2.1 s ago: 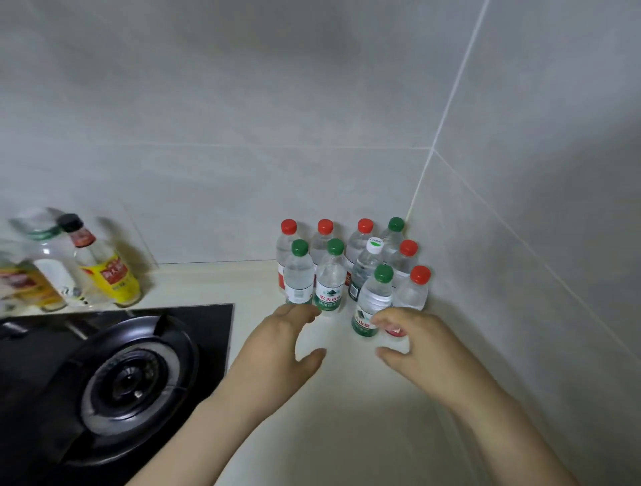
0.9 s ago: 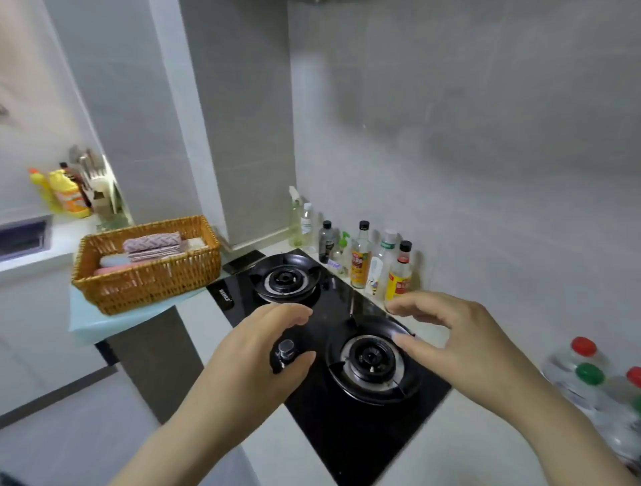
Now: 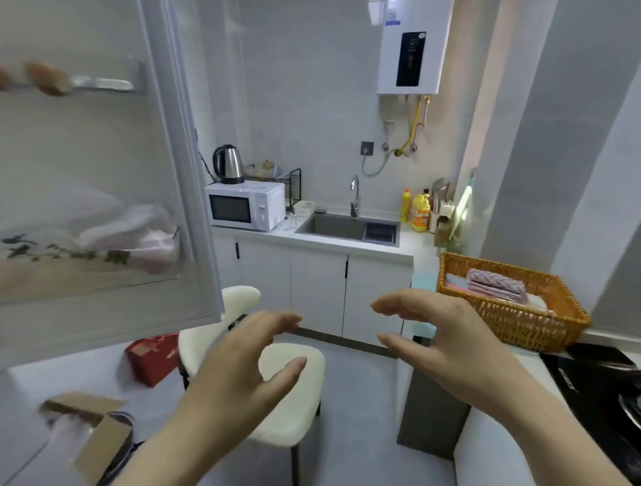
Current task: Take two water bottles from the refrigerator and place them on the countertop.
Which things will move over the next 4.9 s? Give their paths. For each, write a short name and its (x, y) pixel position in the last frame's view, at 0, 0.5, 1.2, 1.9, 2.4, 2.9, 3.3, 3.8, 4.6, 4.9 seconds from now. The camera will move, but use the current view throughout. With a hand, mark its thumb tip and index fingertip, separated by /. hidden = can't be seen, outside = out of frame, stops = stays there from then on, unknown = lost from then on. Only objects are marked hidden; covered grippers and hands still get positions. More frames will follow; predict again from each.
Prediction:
left hand: (308, 366)/(310, 326) (134, 328)/(130, 294) outside outside outside outside outside outside outside outside
right hand: (375, 337)/(364, 302) (195, 290)/(179, 271) (12, 302)/outside outside outside outside outside outside outside outside

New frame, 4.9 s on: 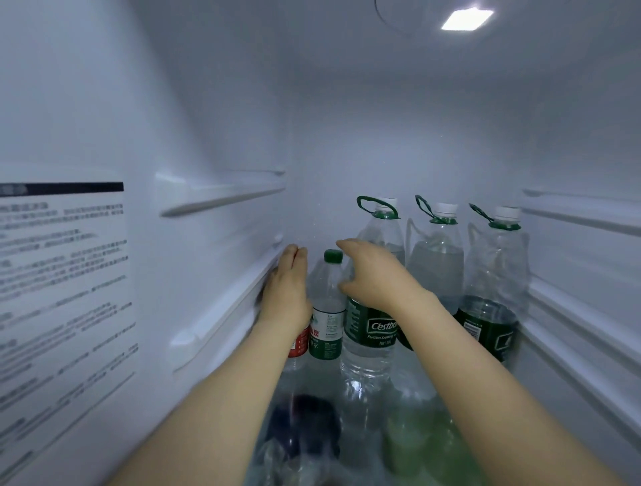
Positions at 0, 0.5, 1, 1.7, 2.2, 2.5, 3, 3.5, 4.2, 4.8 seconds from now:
small red-capped water bottle: (298, 321) (298, 321) (297, 319) (295, 320) (295, 326) (296, 344) (305, 376) (300, 397) outside hidden
small green-capped water bottle: (327, 312) (327, 312) (326, 316) (328, 319) (330, 325) (341, 346) (365, 367) (369, 377) (391, 471) hidden
left hand: (303, 292)/(301, 241) (302, 293)/(300, 245) (294, 301)/(297, 255) (307, 315)/(288, 268) (308, 327)/(287, 283) (321, 329)/(305, 287) (331, 359)/(316, 305) (331, 408)/(302, 326) outside unknown
right hand: (342, 279)/(336, 239) (336, 291)/(326, 256) (335, 296)/(324, 254) (329, 316)/(340, 253) (329, 330)/(335, 286) (332, 330)/(347, 278) (356, 361)/(368, 316) (356, 401)/(384, 322) outside/(418, 448) unknown

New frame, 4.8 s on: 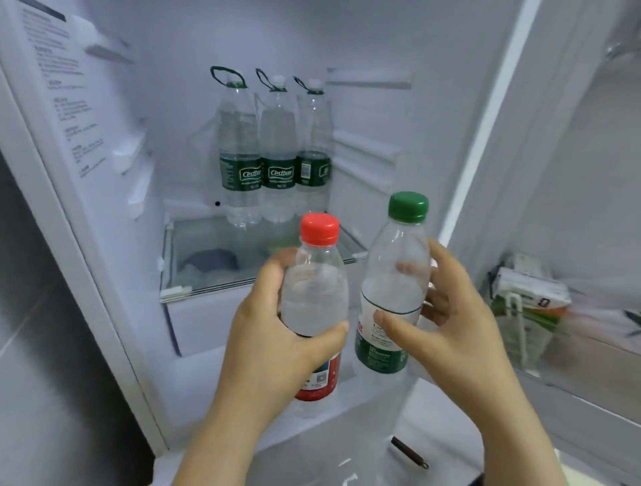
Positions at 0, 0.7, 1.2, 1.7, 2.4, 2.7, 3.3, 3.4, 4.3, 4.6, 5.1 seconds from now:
small red-capped water bottle: (316, 311) outside hidden hidden hidden hidden hidden hidden hidden hidden hidden
small green-capped water bottle: (394, 291) outside hidden hidden hidden hidden hidden hidden hidden hidden hidden
left hand: (346, 333)/(322, 259) outside unknown
right hand: (373, 320)/(405, 233) outside unknown

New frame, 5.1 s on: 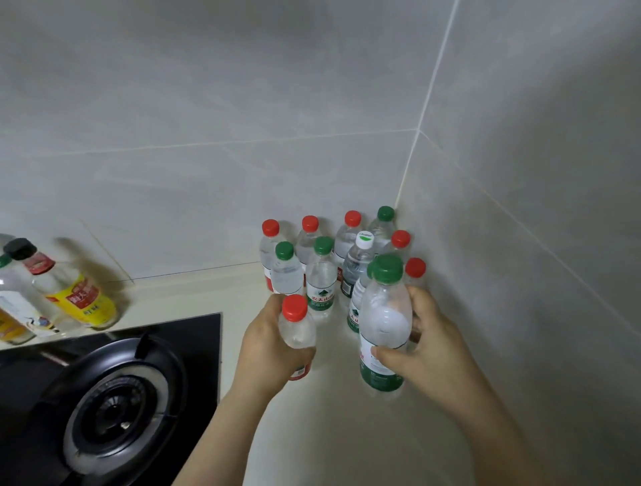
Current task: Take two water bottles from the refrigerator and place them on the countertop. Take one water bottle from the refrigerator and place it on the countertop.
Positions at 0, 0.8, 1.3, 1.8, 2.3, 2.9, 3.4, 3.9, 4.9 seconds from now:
small red-capped water bottle: (296, 337) (295, 314) (297, 311) (296, 310) (297, 309) (295, 311) (292, 321) (292, 321) hidden
small green-capped water bottle: (385, 324) (350, 324) (337, 311) (335, 307) (335, 308) (334, 309) (335, 311) (335, 311) hidden
left hand: (312, 342)/(302, 314) (305, 315)/(293, 295) (298, 311)/(292, 298) (301, 303)/(290, 291) (301, 303)/(291, 292) (306, 312)/(289, 291) (280, 336)/(265, 299) (142, 395)/(133, 330) unknown
right hand: (371, 354)/(383, 294) (335, 332)/(342, 295) (325, 322)/(329, 285) (319, 316)/(326, 284) (317, 317)/(333, 289) (319, 321)/(340, 282) (337, 335)/(343, 313) (245, 369)/(232, 320) unknown

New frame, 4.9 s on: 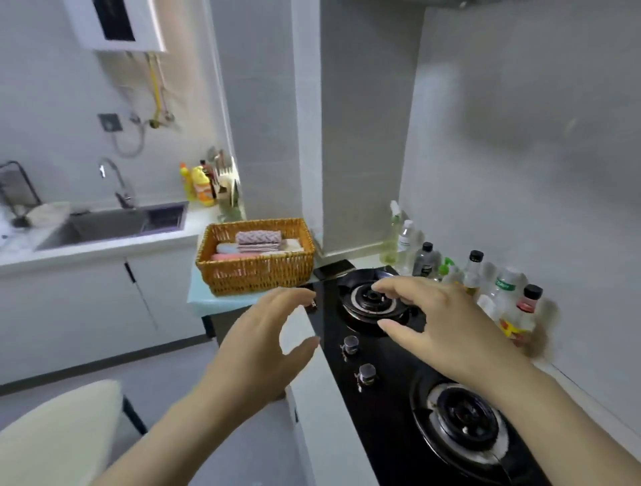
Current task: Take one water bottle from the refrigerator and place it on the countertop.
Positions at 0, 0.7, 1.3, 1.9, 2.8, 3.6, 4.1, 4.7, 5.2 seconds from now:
left hand: (326, 337)/(325, 292) outside unknown
right hand: (381, 322)/(368, 285) outside unknown

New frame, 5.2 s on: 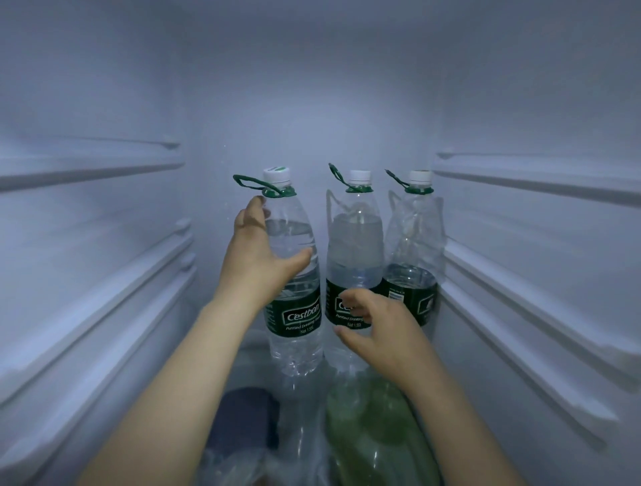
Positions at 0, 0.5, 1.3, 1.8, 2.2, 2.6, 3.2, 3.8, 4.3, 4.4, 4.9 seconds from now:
large C'estbon water bottle with green handle: (290, 276) (266, 278) (272, 277) (281, 283) (304, 299) (285, 328) (369, 432) hidden hidden hidden hidden
left hand: (310, 245)/(263, 190) (279, 258)/(236, 219) (294, 278)/(248, 240) (306, 289)/(261, 245) (352, 327)/(286, 259) (360, 413)/(268, 326) unknown
right hand: (333, 323)/(337, 287) (278, 355)/(306, 289) (270, 355)/(289, 304) (279, 370)/(299, 310) (295, 427)/(316, 353) outside/(322, 393) outside unknown

